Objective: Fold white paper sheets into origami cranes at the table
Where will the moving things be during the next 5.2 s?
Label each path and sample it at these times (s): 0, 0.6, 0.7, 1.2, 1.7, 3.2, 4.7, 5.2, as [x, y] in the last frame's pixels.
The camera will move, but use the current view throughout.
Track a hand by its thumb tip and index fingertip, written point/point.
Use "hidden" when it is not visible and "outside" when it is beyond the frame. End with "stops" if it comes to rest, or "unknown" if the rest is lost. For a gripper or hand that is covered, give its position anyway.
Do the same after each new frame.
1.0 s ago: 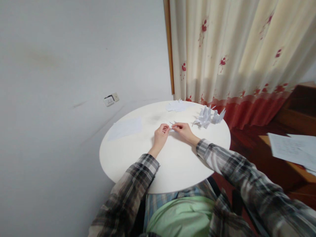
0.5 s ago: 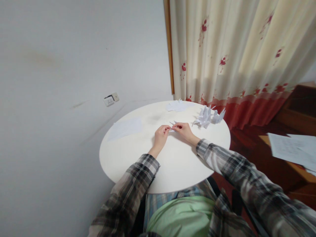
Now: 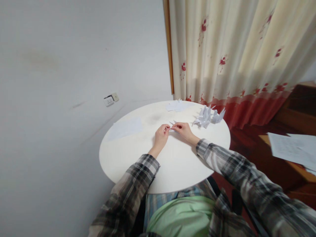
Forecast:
right hand: [172, 128]/[172, 129] [172, 128]/[172, 129] [172, 128]/[172, 128] [172, 128]/[172, 128] [172, 128]/[172, 129] [177, 123]/[178, 120] [174, 128]/[175, 129] [174, 128]/[176, 130]

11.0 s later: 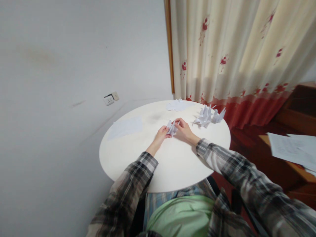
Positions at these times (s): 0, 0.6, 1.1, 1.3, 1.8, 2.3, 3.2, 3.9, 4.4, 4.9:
right hand: [175, 124]/[174, 123] [178, 120]/[174, 127] [178, 120]/[173, 126] [177, 121]/[173, 125] [180, 118]/[173, 124] [178, 120]/[174, 123] [175, 125]/[174, 124] stops

